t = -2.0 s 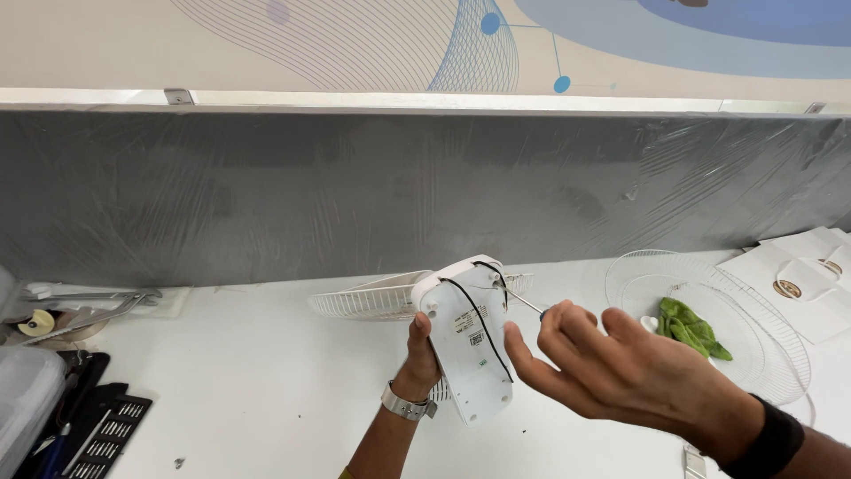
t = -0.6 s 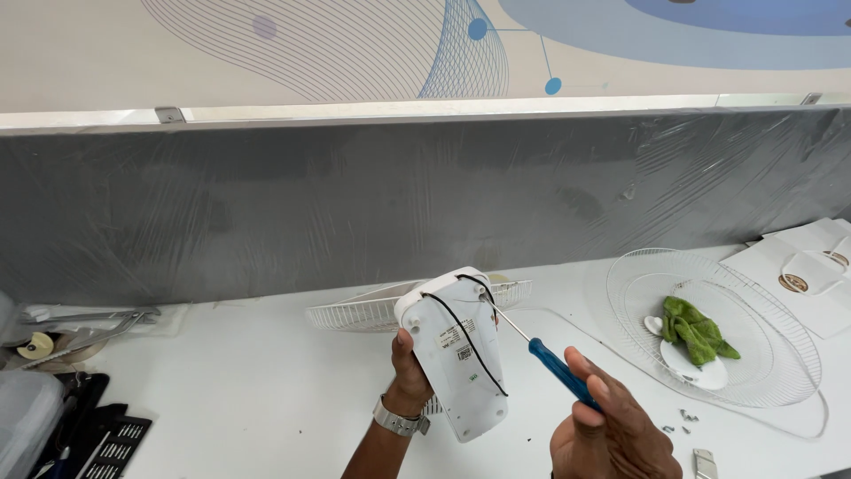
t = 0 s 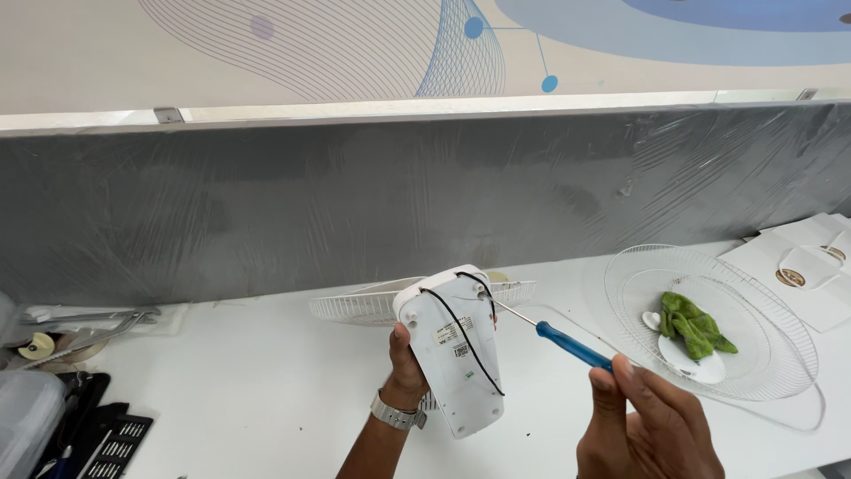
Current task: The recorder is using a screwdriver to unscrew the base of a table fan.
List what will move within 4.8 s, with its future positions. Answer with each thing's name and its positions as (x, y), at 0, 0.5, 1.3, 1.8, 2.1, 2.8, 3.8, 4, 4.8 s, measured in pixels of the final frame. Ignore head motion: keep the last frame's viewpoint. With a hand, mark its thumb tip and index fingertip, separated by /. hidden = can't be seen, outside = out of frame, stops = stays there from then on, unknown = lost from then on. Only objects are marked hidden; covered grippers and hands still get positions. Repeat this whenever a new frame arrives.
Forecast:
blue-handled screwdriver: (548, 331) (534, 348) stops
right hand: (607, 369)/(617, 367) (576, 405)/(591, 396) (583, 382)/(605, 375) (589, 387)/(589, 370) (580, 384)/(591, 372) (572, 398)/(593, 389) (582, 394)/(605, 393) (593, 395)/(612, 388) (578, 390)/(596, 373)

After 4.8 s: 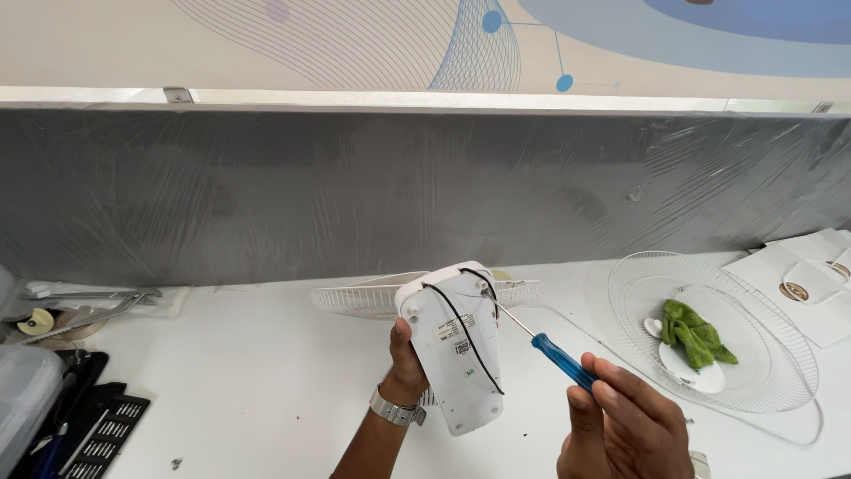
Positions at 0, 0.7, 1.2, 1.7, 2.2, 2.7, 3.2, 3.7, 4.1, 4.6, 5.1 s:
white table fan: (445, 334) (444, 335) (502, 348) (476, 350) (475, 347) (478, 339) (496, 351) (486, 352) (449, 353) (440, 355) (439, 357)
blue-handled screwdriver: (541, 342) (582, 349) (593, 380) (629, 408) (609, 421) (613, 385) (576, 431) (678, 375) (590, 396) (541, 392) (542, 392)
left hand: (400, 325)/(453, 296) (398, 326)/(456, 291) (491, 328)/(521, 301) (676, 418)/(634, 372) (669, 430)/(622, 382) (613, 351)/(593, 336) (497, 328)/(511, 303) (482, 334)/(503, 307) (400, 328)/(474, 294) (384, 332)/(444, 295) (384, 335)/(450, 296)
right hand: (582, 391)/(601, 374) (636, 359)/(653, 349) (605, 322)/(589, 314) (663, 358)/(654, 343) (648, 384)/(637, 366) (641, 341)/(628, 328) (607, 334)/(585, 324) (692, 401)/(767, 390) (601, 413)/(651, 447) (552, 416)/(597, 444) (553, 416)/(598, 447)

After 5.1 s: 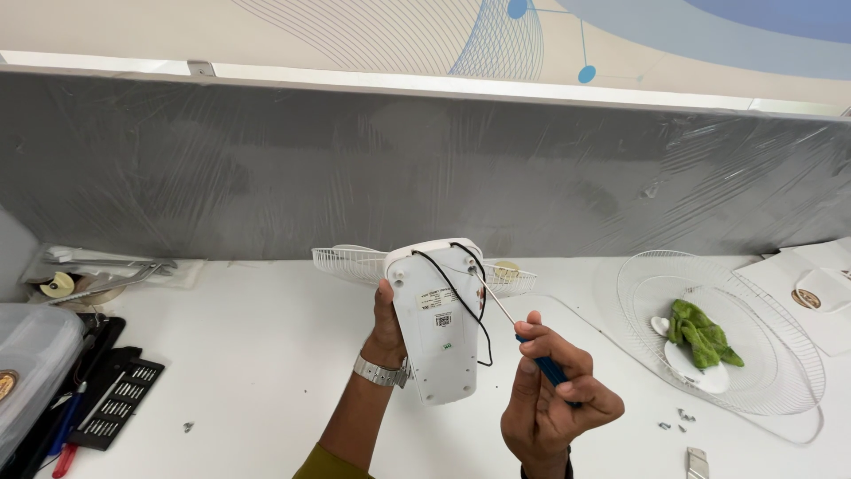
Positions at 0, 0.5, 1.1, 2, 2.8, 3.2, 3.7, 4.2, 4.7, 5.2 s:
white table fan: (433, 310) (436, 308) (437, 308) (442, 306) (487, 322) (505, 327) (505, 326) (536, 331) (484, 338) (473, 336)
blue-handled screwdriver: (520, 334) (527, 335) (538, 320) (535, 309) (560, 358) (593, 386) (622, 411) (671, 403) (696, 427) (619, 425)
left hand: (383, 284)/(447, 259) (388, 284)/(444, 259) (389, 284)/(449, 261) (396, 280)/(451, 262) (474, 297)/(514, 286) (687, 402)/(659, 366) (694, 413)/(646, 370) (628, 360)/(618, 348) (441, 317)/(502, 291) (419, 316)/(478, 279)
right hand: (528, 356)/(565, 380) (536, 356)/(571, 380) (570, 344)/(580, 340) (580, 353)/(585, 348) (593, 311)/(569, 308) (674, 366)/(658, 352) (662, 376)/(652, 359) (678, 358)/(665, 344) (773, 410)/(720, 412) outside/(647, 401)

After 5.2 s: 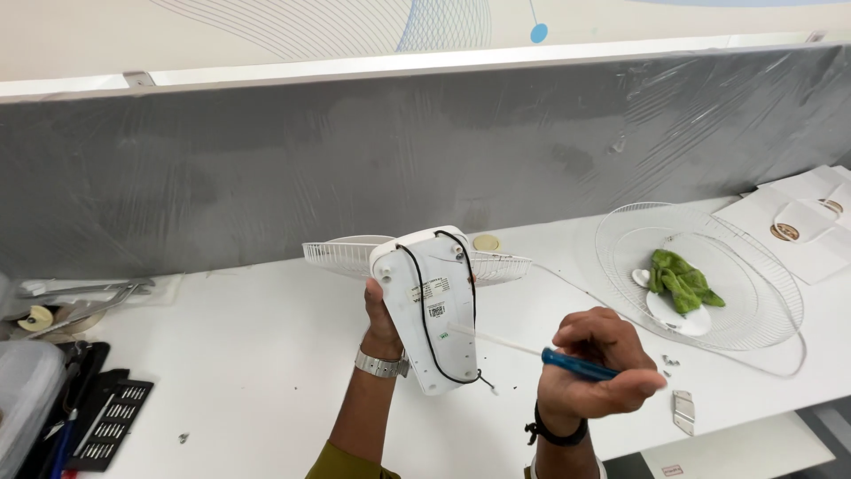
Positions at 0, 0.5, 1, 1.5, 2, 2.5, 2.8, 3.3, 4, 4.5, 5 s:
white table fan: (425, 301) (442, 306) (444, 307) (440, 306) (444, 307) (442, 310) (442, 310) (440, 310) (436, 309) stops
blue-handled screwdriver: (548, 357) (475, 372) (460, 357) (532, 347) (538, 338) (539, 338) (539, 335) (538, 328) (536, 315) (528, 310) (526, 313)
left hand: (366, 286)/(429, 247) (397, 292)/(445, 264) (402, 291)/(452, 267) (392, 292)/(453, 260) (390, 291)/(450, 259) (391, 295)/(454, 262) (393, 295)/(454, 263) (389, 295)/(448, 263) (384, 292)/(444, 260) stops
right hand: (655, 390)/(576, 332) (463, 401)/(498, 370) (443, 377)/(479, 360) (539, 354)/(559, 352) (543, 343)/(565, 346) (548, 342)/(566, 346) (546, 340)/(564, 344) (534, 338)/(568, 339) (558, 336)/(609, 331) (573, 343)/(608, 346) (563, 362)/(592, 356)

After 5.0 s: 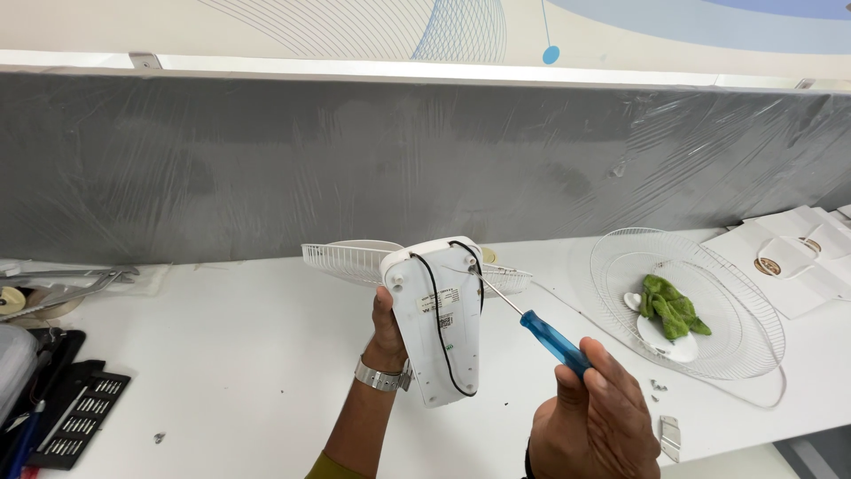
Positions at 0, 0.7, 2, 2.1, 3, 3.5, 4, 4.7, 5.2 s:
white table fan: (432, 310) (435, 311) (439, 310) (439, 309) (492, 322) (487, 331) (465, 334) (406, 321) (379, 307)
blue-handled screwdriver: (531, 321) (535, 325) (548, 322) (561, 320) hidden hidden (674, 395) (684, 378) (635, 382)
left hand: (381, 292)/(439, 262) (386, 294)/(444, 265) (390, 290)/(449, 262) (391, 291)/(450, 263) (692, 415)/(636, 360) (680, 401)/(623, 350) (640, 385)/(604, 348) (440, 348)/(478, 323) (312, 290)/(369, 259)
right hand: (565, 371)/(596, 366) (583, 370)/(610, 364) (598, 364)/(581, 332) (637, 367)/(604, 330) (669, 368)/(655, 351) (643, 361)/(634, 347) (654, 381)/(654, 380) (659, 359)/(657, 370) (623, 380)/(633, 380)

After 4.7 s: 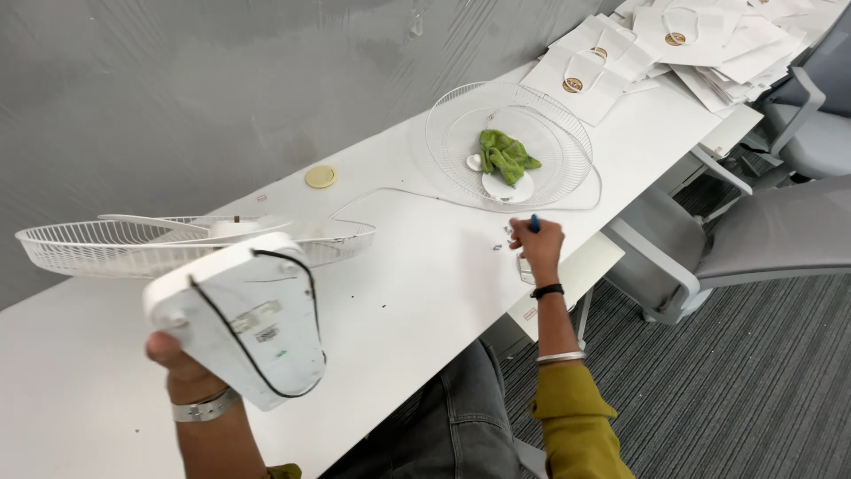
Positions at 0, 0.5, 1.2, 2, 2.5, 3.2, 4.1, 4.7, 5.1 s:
white table fan: (233, 299) (199, 298) (218, 308) (260, 298) (268, 297) (266, 298) (228, 303) (268, 289) (268, 291)
blue-handled screwdriver: (535, 226) (507, 247) (394, 304) (293, 351) (285, 357) (226, 371) (177, 356) (198, 339) (234, 327)
left hand: (279, 309)/(325, 264) (89, 319)/(162, 251) (129, 315)/(218, 251) (218, 299)/(285, 263) (231, 296)/(293, 259) (239, 288)/(299, 250) (157, 291)/(248, 252) (221, 274)/(291, 252) (217, 273)/(287, 246)
right hand: (512, 219)/(514, 229) (497, 250)/(505, 246) (434, 288)/(428, 286) (312, 377)/(325, 345) (335, 389)/(333, 349) (258, 428)/(251, 419) (247, 391)/(217, 397) (252, 425)/(284, 414) (337, 384)/(323, 394)

